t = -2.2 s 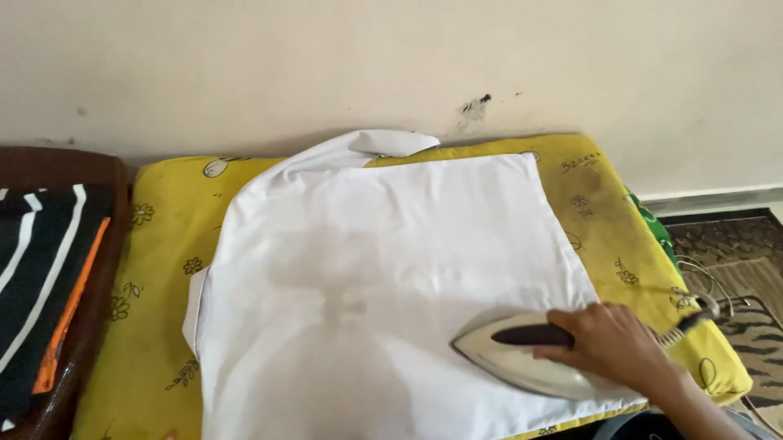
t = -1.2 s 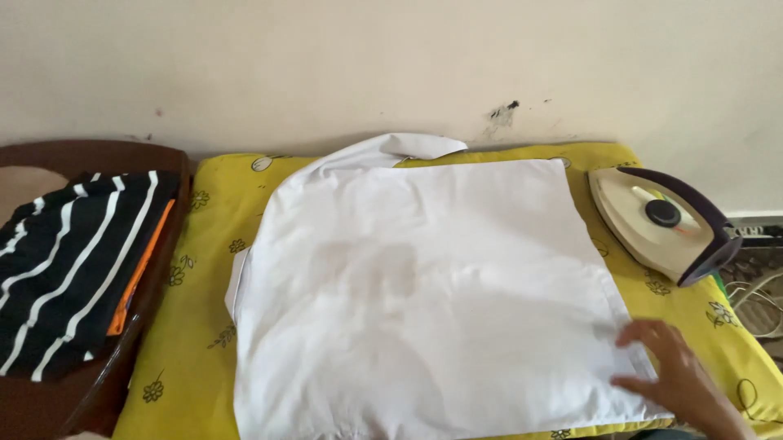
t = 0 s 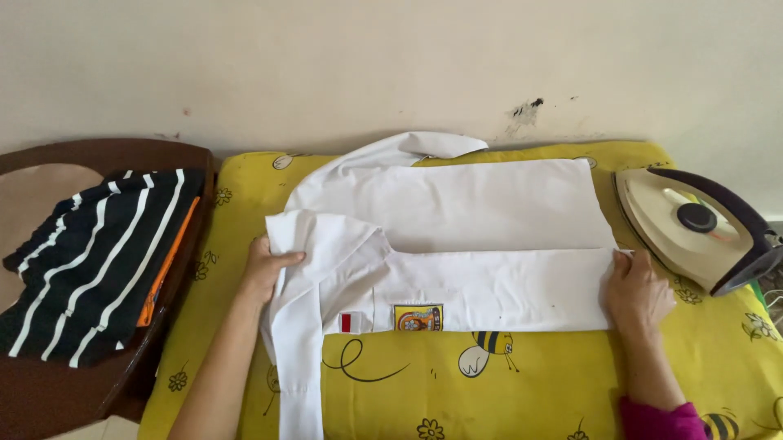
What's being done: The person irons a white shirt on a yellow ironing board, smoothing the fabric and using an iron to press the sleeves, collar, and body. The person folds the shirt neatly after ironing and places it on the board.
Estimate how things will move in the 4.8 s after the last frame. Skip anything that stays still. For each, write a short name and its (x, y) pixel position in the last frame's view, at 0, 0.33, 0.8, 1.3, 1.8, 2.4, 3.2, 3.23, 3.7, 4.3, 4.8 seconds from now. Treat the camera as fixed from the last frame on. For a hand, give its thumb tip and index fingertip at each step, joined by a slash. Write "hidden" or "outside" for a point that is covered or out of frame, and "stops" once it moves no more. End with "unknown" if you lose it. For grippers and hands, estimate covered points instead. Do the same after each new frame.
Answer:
white long-sleeved shirt: (440, 244) (440, 244) (434, 246) (438, 247) (439, 248) (433, 249) (424, 249) (424, 250) (430, 249) (421, 250) (399, 247)
left hand: (306, 259)/(297, 239) (300, 266)/(279, 249) (299, 361)/(295, 367) (312, 253)/(291, 257) (287, 324)/(270, 299) (273, 321)/(241, 278) (432, 370)/(429, 315) (432, 369)/(429, 314) (339, 343)/(373, 303) (263, 337)/(249, 305) (257, 332)/(244, 301)
right hand: (620, 255)/(626, 265) (614, 257)/(628, 272) (613, 256)/(624, 265) (619, 267)/(625, 275) (628, 283)/(639, 304) (631, 285)/(645, 302) (627, 274)/(635, 286) (626, 276)/(634, 286) (554, 294)/(576, 266) (407, 208)/(416, 182) (309, 126)/(314, 136)

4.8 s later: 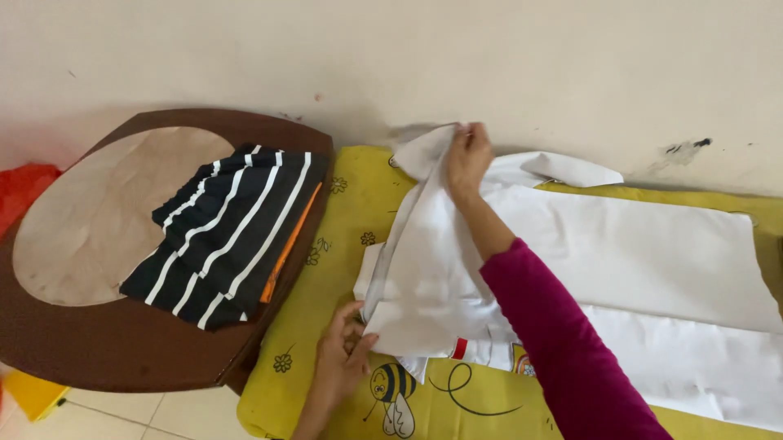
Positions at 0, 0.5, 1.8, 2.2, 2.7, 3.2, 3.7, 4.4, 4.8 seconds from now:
white long-sleeved shirt: (538, 279) (555, 283) (560, 280) (584, 285) (584, 285) (584, 285) (584, 285) (584, 285) (571, 279)
left hand: (377, 337)/(365, 301) (378, 324)/(364, 283) (514, 295)/(532, 292) (577, 415)/(582, 356) (530, 407)/(542, 355) (389, 320)/(376, 293) (466, 355)/(468, 327) (498, 377)/(479, 322) (518, 291)/(535, 282)
right hand: (453, 132)/(453, 143) (506, 152)/(502, 135) outside/(776, 318) (695, 350)/(722, 316) (738, 366)/(766, 338) (559, 377)/(554, 323) (532, 364)/(519, 320) (618, 293)/(609, 284) (768, 325)/(744, 310)

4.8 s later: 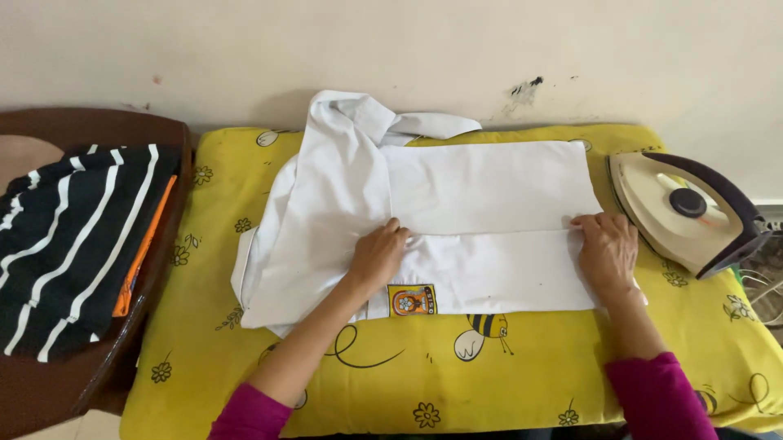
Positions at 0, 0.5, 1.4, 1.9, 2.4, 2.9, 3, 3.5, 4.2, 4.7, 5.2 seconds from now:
cream and purple iron: (683, 213) (683, 213) (679, 211) (570, 228) (456, 295) (404, 305) (398, 298) (385, 303) (373, 306) (381, 323) (583, 280)
white long-sleeved shirt: (428, 226) (431, 224) (430, 230) (437, 233) (422, 234) (423, 240) (423, 239) (418, 241) (411, 239) (403, 244) (410, 237)
left hand: (392, 247)/(407, 235) (398, 247)/(412, 236) (395, 339)/(390, 292) (293, 227)/(277, 215) (288, 221)/(279, 190) (253, 306)/(246, 297) (249, 326)/(248, 323) (254, 312)/(250, 305) (248, 290)/(255, 291) (258, 284)/(272, 281) (247, 319)/(253, 324)
right hand: (593, 232)/(576, 224) (585, 220)/(579, 220) (669, 198)/(695, 162) (577, 195)/(595, 184) (435, 285)/(449, 262) (384, 293)/(400, 267) (375, 288)/(389, 262) (374, 300)/(386, 272) (365, 288)/(385, 265) (385, 309)/(401, 283) (569, 257)/(598, 238)

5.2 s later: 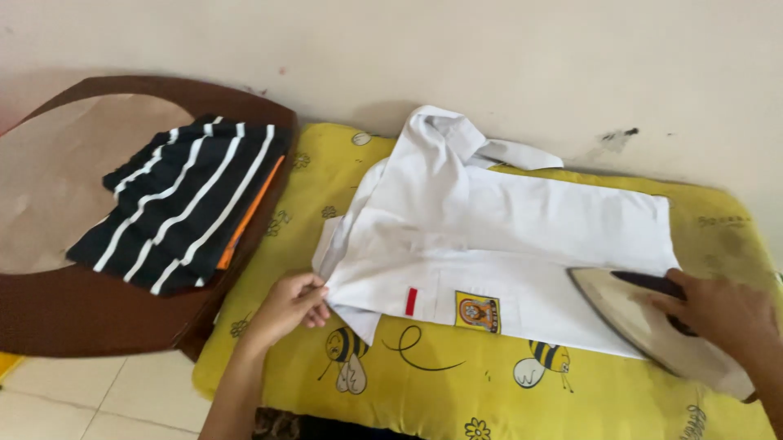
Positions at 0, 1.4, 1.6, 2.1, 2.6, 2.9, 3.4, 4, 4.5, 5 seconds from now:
cream and purple iron: (661, 328) outside stops
white long-sleeved shirt: (495, 251) (523, 243) (528, 236) (547, 236) (529, 243) (536, 245) (536, 244) (533, 244) stops
left hand: (328, 296)/(332, 302) (361, 249)/(349, 212) (371, 223)/(367, 175) (378, 208)/(370, 159) (355, 258)/(333, 228) (367, 269)/(349, 249) (361, 248)/(325, 201) (335, 226)/(316, 172) (349, 266)/(305, 242) (321, 254)/(345, 237)
right hand: (644, 303)/(676, 291) (707, 309)/(715, 284) (718, 296)/(728, 268) (607, 268)/(626, 245) (402, 235)/(405, 238) (412, 230)/(416, 233) (419, 224)/(425, 226) (405, 243)/(414, 235) (390, 238)/(396, 230) (412, 319)/(401, 284)

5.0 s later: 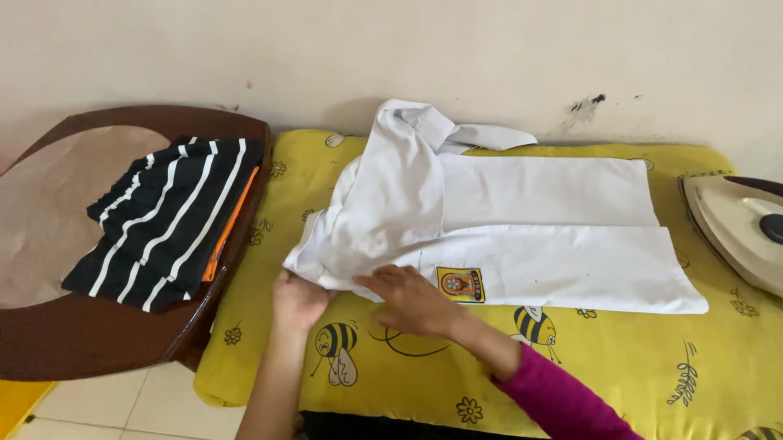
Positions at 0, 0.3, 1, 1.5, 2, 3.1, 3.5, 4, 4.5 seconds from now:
white long-sleeved shirt: (489, 226) (488, 227) (480, 231) (488, 232) (483, 238) stops
left hand: (293, 258)/(317, 239) (286, 286)/(280, 270) (315, 294)/(306, 271) (319, 298)/(313, 308) (302, 303)/(300, 306) (312, 301)/(307, 311) (317, 309)/(310, 319) (482, 336)/(486, 278) (474, 338)/(479, 282)
right hand: (385, 312)/(372, 279) (618, 297)/(632, 273) (692, 302)/(701, 304) (692, 314)/(711, 286) (698, 328)/(717, 299) (705, 323)/(721, 296) (699, 324)/(713, 304) (695, 308)/(710, 296) (555, 302)/(573, 259)

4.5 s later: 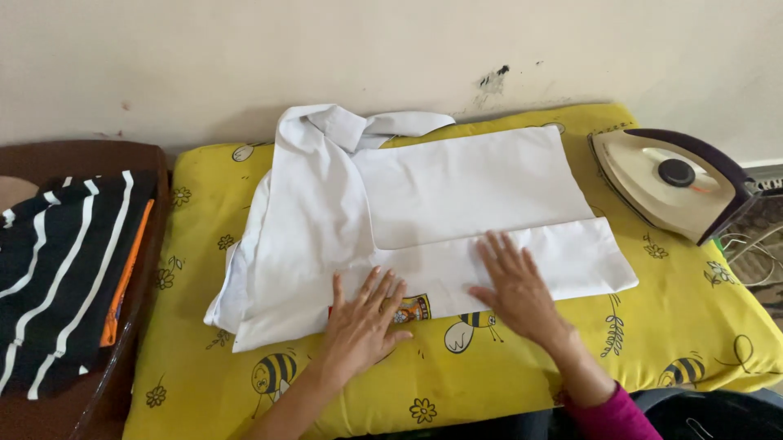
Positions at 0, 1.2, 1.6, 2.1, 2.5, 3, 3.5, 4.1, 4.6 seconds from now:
cream and purple iron: (670, 183) (670, 183) (587, 230) (485, 287) (436, 313) (426, 322) (387, 314) (374, 315) (330, 332)
left hand: (415, 337)/(408, 282) (357, 354)/(347, 307) (391, 361)/(384, 312) (234, 334)/(235, 352) (250, 339)/(249, 338) (257, 335)/(263, 329) (247, 331)/(259, 328) (253, 341)/(254, 350) (243, 346)/(235, 352)
right hand: (489, 283)/(499, 238) (533, 238)/(525, 210) unknown

